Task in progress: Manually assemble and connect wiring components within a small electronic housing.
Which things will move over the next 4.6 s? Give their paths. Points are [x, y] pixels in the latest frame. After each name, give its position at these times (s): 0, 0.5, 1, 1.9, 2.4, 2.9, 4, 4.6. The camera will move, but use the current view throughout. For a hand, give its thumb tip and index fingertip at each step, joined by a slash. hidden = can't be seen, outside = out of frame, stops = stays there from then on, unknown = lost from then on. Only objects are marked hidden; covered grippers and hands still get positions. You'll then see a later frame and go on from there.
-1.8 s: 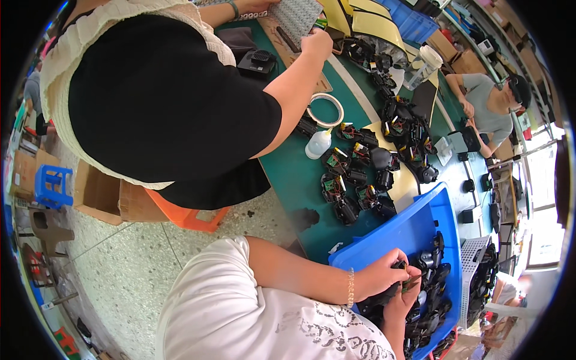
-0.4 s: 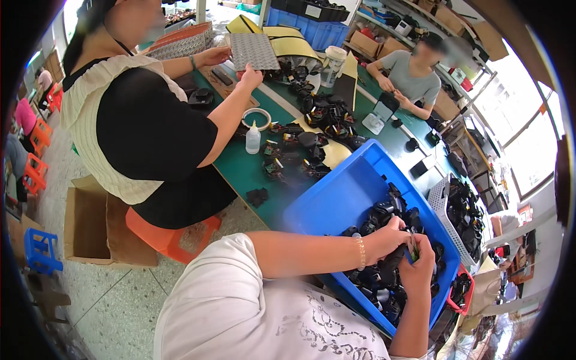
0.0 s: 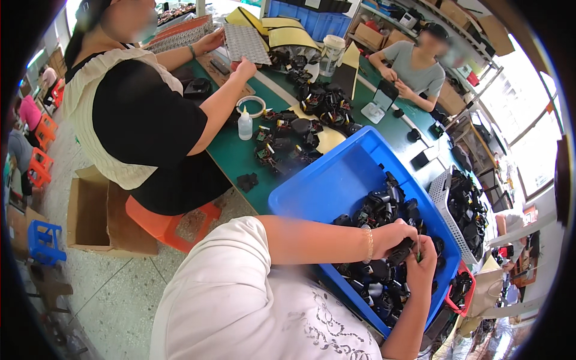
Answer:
black housing with battery and wires: [401, 250] [393, 253] [392, 257] [400, 249] [396, 251] [392, 252] [397, 244] [398, 249]
left hand: [415, 237]/[411, 232] [407, 241]/[404, 236] [409, 242]/[405, 235] [406, 213]/[417, 247] [406, 218]/[417, 247] [401, 221]/[412, 250] [399, 215]/[410, 238] [407, 219]/[418, 245]

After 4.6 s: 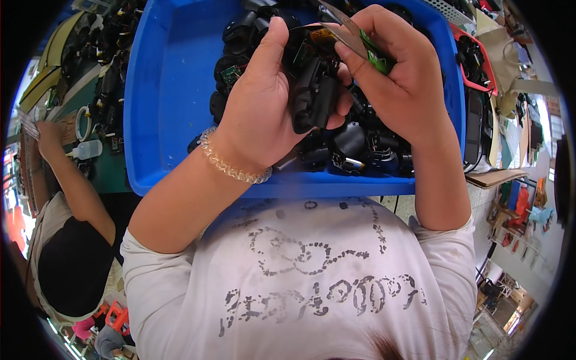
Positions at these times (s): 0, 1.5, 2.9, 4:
green-handled thread snips: [360, 41] [331, 73] [389, 42] outside
black housing with battery and wires: [313, 81] [319, 100] [310, 89] [89, 81]
left hand: [277, 22]/[352, 43] [285, 37]/[349, 67] [255, 18]/[331, 34] [71, 78]/[85, 74]
right hand: [347, 48]/[350, 45] [348, 79]/[351, 67] [342, 68]/[336, 56] outside

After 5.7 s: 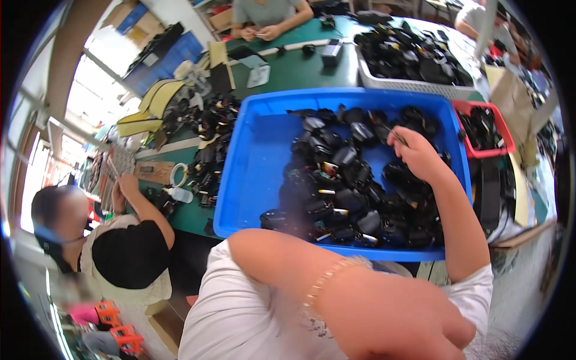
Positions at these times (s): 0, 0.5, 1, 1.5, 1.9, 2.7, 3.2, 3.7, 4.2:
green-handled thread snips: [398, 138] [393, 143] [392, 148] [383, 164] [380, 162] [386, 154] [391, 155] stops
black housing with battery and wires: hidden hidden hidden hidden [360, 176] [364, 161] [373, 166] stops
left hand: outside outside/[407, 357] [365, 349]/outside [355, 189]/[365, 168] [358, 191]/[365, 165] [362, 181]/[358, 143] [364, 188]/[367, 152] stops
right hand: [397, 143]/[394, 145] [392, 148]/[388, 150] [391, 153]/[386, 153] [379, 168]/[373, 165] [373, 168]/[366, 166] [375, 162]/[374, 142] [376, 168]/[378, 143] stops

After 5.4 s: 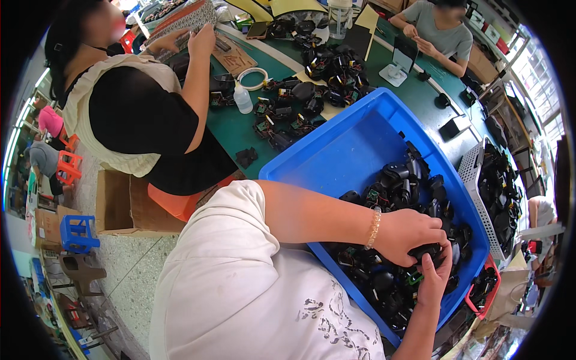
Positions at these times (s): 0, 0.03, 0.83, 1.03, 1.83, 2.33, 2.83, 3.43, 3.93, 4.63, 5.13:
left hand: [409, 261]/[441, 244] [409, 261]/[441, 244] [410, 261]/[440, 244] [410, 261]/[440, 244] [421, 260]/[445, 242] [423, 259]/[443, 238] [421, 261]/[439, 239] [420, 263]/[434, 246] [428, 253]/[439, 237] stops
right hand: [425, 254]/[435, 238] [426, 254]/[436, 238] [426, 253]/[436, 237] [426, 253]/[437, 235] [447, 247]/[451, 234] [451, 247]/[450, 238] [449, 248]/[449, 244] [443, 252]/[443, 251] [443, 254]/[444, 250] [441, 254]/[444, 245] [440, 252]/[443, 245]

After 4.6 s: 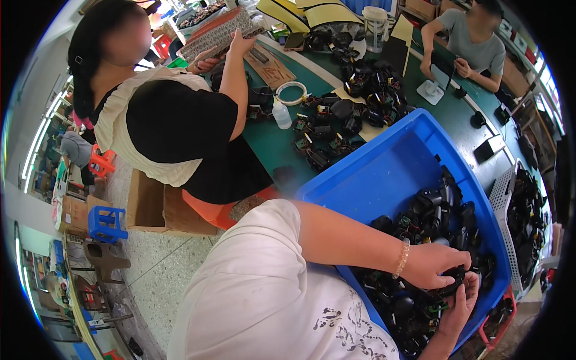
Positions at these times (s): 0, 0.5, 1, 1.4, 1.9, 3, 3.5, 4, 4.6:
green-handled thread snips: [441, 306] [442, 307] [437, 306] [436, 306] [438, 305] [438, 298] [452, 293] [450, 294] [449, 298]
black housing with battery and wires: [453, 278] [452, 278] [452, 281] [452, 278] [454, 272] [458, 260] [462, 258] [463, 258] [460, 262]
left hand: [448, 283]/[462, 268] [447, 287]/[460, 269] [440, 294]/[458, 268] [439, 290]/[462, 266] [446, 274]/[460, 259] [452, 260]/[464, 243] [449, 261]/[463, 245] stops
right hand: [463, 284]/[467, 275] [462, 282]/[466, 275] [465, 279]/[468, 272] [465, 279]/[467, 271] [466, 279]/[467, 271] [446, 282]/[446, 269] [469, 277]/[468, 269] [465, 278]/[465, 268] [464, 278]/[463, 271]

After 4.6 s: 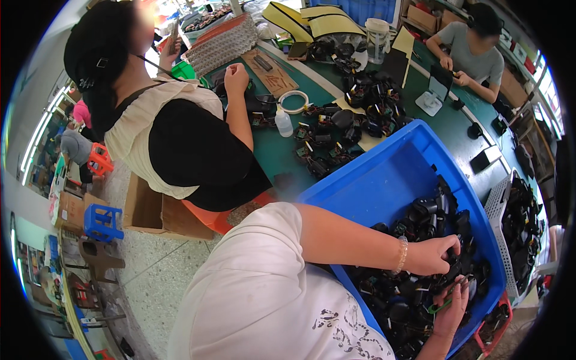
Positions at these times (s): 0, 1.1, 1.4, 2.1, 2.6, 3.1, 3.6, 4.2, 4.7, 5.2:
green-handled thread snips: [445, 302] [455, 295] [456, 293] [455, 300] [449, 315] [447, 321] [447, 337] [464, 343] [464, 340] [463, 334]
black housing with battery and wires: [455, 267] [448, 275] [440, 270] [444, 278] [443, 282] [441, 292] [441, 302] [442, 307] [441, 305] [443, 296]
left hand: [441, 268]/[455, 254] [453, 266]/[453, 272] [447, 256]/[446, 271] [441, 288]/[455, 261] [433, 283]/[457, 274] [430, 290]/[455, 285] [430, 304]/[453, 296] [435, 308]/[456, 290] [432, 303]/[461, 285] [436, 299]/[461, 279]
right hand: [459, 283]/[458, 276] [453, 284]/[448, 284] [452, 282]/[452, 281] [445, 288]/[458, 284] [442, 295]/[459, 287] [441, 301]/[457, 296] [439, 314]/[460, 310] [449, 330]/[482, 320] [455, 325]/[481, 314] [458, 318]/[478, 310]

